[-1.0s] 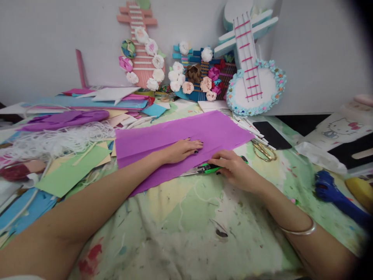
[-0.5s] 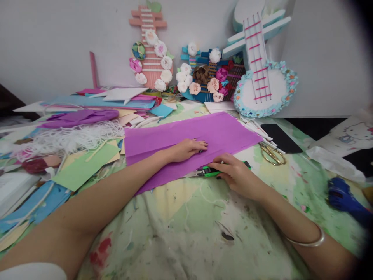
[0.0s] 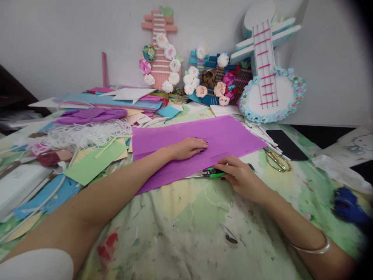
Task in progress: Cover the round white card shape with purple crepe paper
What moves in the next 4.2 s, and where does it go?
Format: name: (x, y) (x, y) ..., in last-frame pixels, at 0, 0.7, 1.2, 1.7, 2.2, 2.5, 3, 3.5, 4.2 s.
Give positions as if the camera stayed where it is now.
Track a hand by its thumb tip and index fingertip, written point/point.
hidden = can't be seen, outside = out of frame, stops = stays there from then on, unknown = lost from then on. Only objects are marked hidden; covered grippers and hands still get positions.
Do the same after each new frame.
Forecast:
green utility knife: (216, 172) (212, 174) (208, 175) (210, 174) (208, 175) (208, 175) (207, 175) (209, 175) (200, 175)
purple crepe paper sheet: (194, 138) (192, 138) (191, 138) (196, 147) (194, 148) stops
left hand: (202, 150)/(211, 149) (204, 157)/(210, 149) (204, 156)/(209, 149) (169, 137)/(170, 129) (158, 135)/(156, 131) (152, 144)/(151, 138) (153, 140)/(149, 136) (180, 163)/(190, 154) (175, 164)/(190, 159)
right hand: (228, 172)/(212, 167) (222, 175)/(207, 171) (219, 173)/(202, 170) (219, 174)/(204, 169) (217, 175)/(204, 172) (217, 176)/(204, 172) (216, 175)/(205, 172) (215, 175)/(205, 172) (204, 175)/(194, 172)

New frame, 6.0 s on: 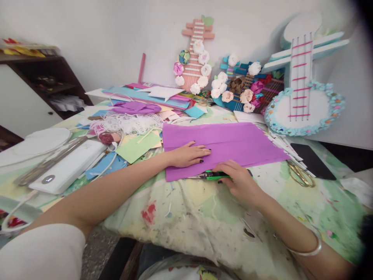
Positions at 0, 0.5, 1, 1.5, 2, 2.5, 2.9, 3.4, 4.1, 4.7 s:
green utility knife: (217, 175) (218, 174) (213, 177) (212, 175) (209, 175) (207, 176) (206, 176) (206, 177) (208, 180) (208, 183)
left hand: (202, 160)/(212, 154) (201, 159)/(212, 155) (200, 156)/(211, 155) (191, 146)/(193, 136) (182, 133)/(180, 128) (179, 129)/(180, 131) (181, 124)/(185, 125) (198, 163)/(209, 158) (198, 163)/(210, 157) unknown
right hand: (224, 177)/(214, 173) (227, 175)/(216, 173) (221, 179)/(211, 176) (216, 177)/(209, 174) (215, 177)/(206, 174) (215, 178)/(204, 175) (213, 178)/(203, 175) (214, 179)/(203, 176) (216, 182)/(206, 178) (215, 186)/(205, 181)

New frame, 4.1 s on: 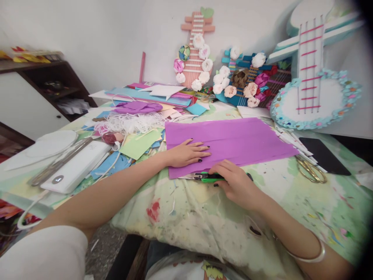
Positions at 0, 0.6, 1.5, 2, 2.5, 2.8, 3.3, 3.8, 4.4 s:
green utility knife: (212, 177) (212, 181) (208, 184) (221, 185) (288, 151) (315, 154) (350, 160) (319, 160) (325, 168)
right hand: (220, 179)/(209, 176) (219, 184)/(209, 178) (212, 189)/(203, 181) (230, 188)/(215, 181) (288, 157)/(288, 149) (320, 162)/(314, 154) (342, 170)/(344, 166) (317, 159)/(315, 155) (279, 150)/(276, 143)

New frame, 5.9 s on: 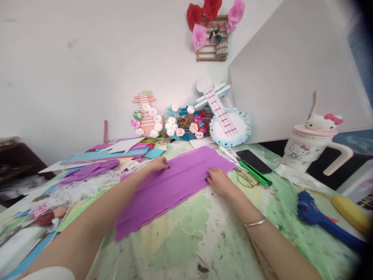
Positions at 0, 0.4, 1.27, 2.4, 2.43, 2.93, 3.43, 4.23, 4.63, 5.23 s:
purple crepe paper sheet: (177, 181) (171, 165) (128, 140) (129, 150) stops
round purple-covered card with white tab: (91, 170) (91, 170) (91, 170) (72, 173) (72, 174) (80, 161) (119, 161) (187, 162) (200, 157) (205, 160)
left hand: (169, 165)/(169, 162) (164, 148)/(164, 145) (140, 131)/(139, 128) (112, 164)/(111, 159) (113, 163)/(112, 159) (93, 147)/(90, 146) unknown
right hand: (208, 178)/(208, 175) (209, 173)/(213, 163) (206, 181)/(207, 172) (189, 190)/(184, 189) (190, 190)/(184, 189) (191, 193)/(184, 189) (188, 190)/(186, 176) (199, 186)/(205, 166) (209, 178)/(215, 161) (217, 173)/(212, 172)

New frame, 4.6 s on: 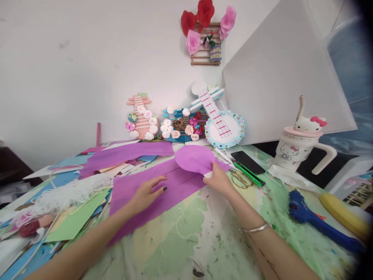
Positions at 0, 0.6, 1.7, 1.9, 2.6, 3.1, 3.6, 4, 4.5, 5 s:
purple crepe paper sheet: (172, 185) (172, 185) (160, 190) (155, 185) (148, 187) (163, 186) (164, 185) (168, 187) (166, 185) (167, 184)
round purple-covered card with white tab: (195, 159) (200, 162) (186, 170) (183, 172) (167, 186) (168, 198) (168, 198) (185, 201) (189, 199) (191, 198)
left hand: (165, 187)/(168, 178) (116, 214)/(138, 207) (116, 206)/(133, 202) (113, 185)/(126, 182) (157, 148)/(162, 150) (186, 161)/(187, 162) (185, 159)/(188, 152) (152, 165)/(150, 169) (149, 171)/(145, 174) (147, 171)/(145, 175)
right hand: (204, 180)/(210, 163) (212, 175)/(207, 174) (202, 186)/(196, 184) (198, 188)/(194, 185) (178, 210)/(178, 205) (176, 184)/(178, 195) (181, 178)/(182, 181) (195, 176)/(195, 179) (194, 177)/(197, 183) (195, 178)/(198, 183)

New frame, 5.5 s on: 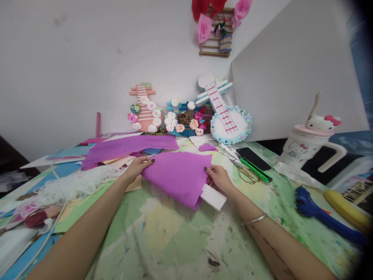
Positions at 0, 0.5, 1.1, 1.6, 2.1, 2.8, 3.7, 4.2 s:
purple crepe paper sheet: (178, 177) (178, 179) (175, 183) (175, 183) (177, 175) (178, 182) (183, 184) (182, 186)
round purple-covered card with white tab: (204, 191) (202, 196) (197, 199) (198, 198) (201, 195) (200, 199) (204, 197) (209, 197)
left hand: (156, 161)/(152, 165) (155, 160)/(152, 164) (153, 159)/(150, 164) (154, 158)/(151, 163) (157, 161)/(153, 166) (156, 164)/(154, 166) (186, 185)/(193, 172) (185, 186)/(191, 172)
right hand: (204, 168)/(207, 175) (207, 205)/(204, 176) (204, 201)/(201, 186) (203, 172)/(206, 176) (205, 174)/(208, 174) (206, 177)/(207, 176) (211, 204)/(202, 186) (218, 203)/(202, 185)

